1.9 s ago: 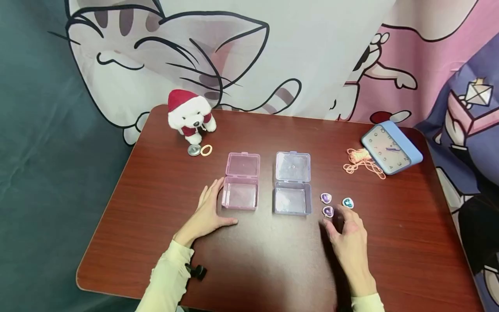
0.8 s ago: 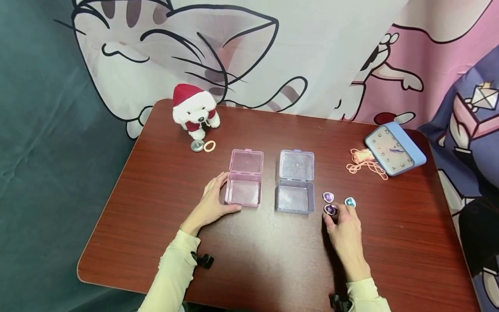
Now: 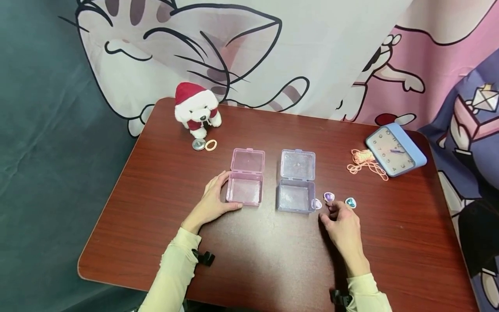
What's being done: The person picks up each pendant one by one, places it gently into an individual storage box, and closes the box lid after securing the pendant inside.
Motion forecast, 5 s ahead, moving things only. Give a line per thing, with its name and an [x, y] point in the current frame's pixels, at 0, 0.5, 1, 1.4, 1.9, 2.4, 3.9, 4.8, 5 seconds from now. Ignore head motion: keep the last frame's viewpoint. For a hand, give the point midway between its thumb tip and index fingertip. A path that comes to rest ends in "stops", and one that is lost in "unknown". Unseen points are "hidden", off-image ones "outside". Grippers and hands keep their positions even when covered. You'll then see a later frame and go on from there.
purple heart pendant: [317, 205] [316, 204] [317, 205] [327, 199] [284, 183] [240, 184] [237, 188] stops
right hand: [326, 210] [317, 207] [318, 210] [328, 203] [284, 187] [241, 186] [286, 185] [329, 194] [330, 195]

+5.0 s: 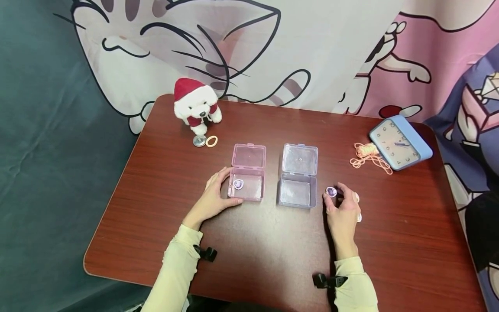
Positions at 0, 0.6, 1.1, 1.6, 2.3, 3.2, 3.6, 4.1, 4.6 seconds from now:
purple heart pendant: [331, 192] [331, 193] [331, 193] [328, 190] [290, 181] [249, 182] [249, 184] [248, 183] [248, 190]
right hand: [332, 190] [331, 193] [332, 192] [329, 189] [290, 180] [246, 181] [246, 182] [245, 183] [256, 178]

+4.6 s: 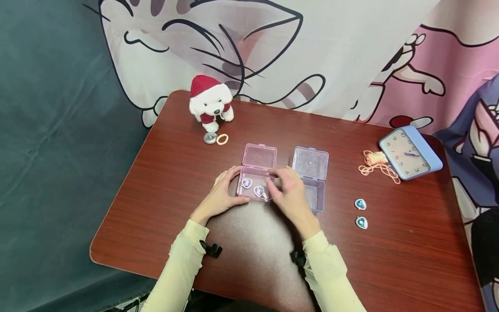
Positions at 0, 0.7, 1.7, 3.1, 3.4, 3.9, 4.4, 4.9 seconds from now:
teal heart pendant: [364, 221] [364, 221] [364, 221] [359, 218] [343, 209] [318, 194] [311, 191] [307, 193]
left hand: [246, 184] [257, 182] [299, 194] stops
right hand: [267, 178] [354, 202] [366, 223] [359, 216] [344, 208] [318, 193] [310, 192] [311, 192]

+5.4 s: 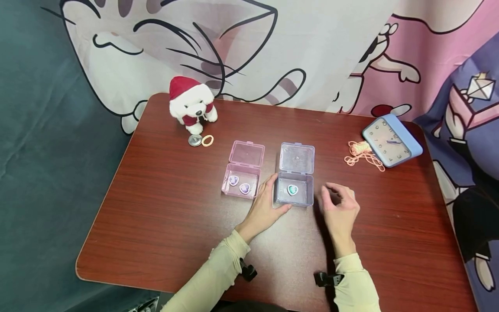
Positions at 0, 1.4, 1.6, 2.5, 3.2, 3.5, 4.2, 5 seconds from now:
teal heart pendant: hidden [348, 194] [340, 191] [308, 191] [302, 195] stops
right hand: [326, 186] [347, 192] [341, 189] [307, 191] [306, 191] [313, 185] [317, 162] [322, 162]

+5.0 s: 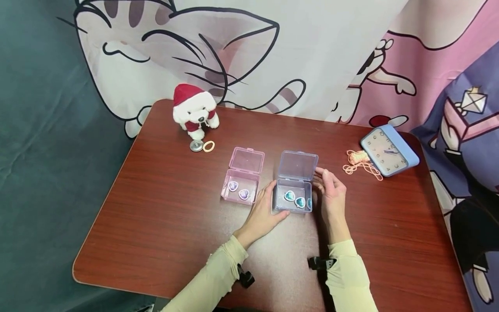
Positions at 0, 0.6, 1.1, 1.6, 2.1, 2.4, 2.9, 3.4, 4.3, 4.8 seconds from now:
left hand: [282, 196] [282, 196] [283, 196] [283, 196] [282, 199] [276, 205] [230, 182] [234, 186] stops
right hand: [320, 169] [322, 182] [310, 195] [309, 198] [310, 197] [309, 197] [310, 197] [296, 177] [259, 155] [259, 158]

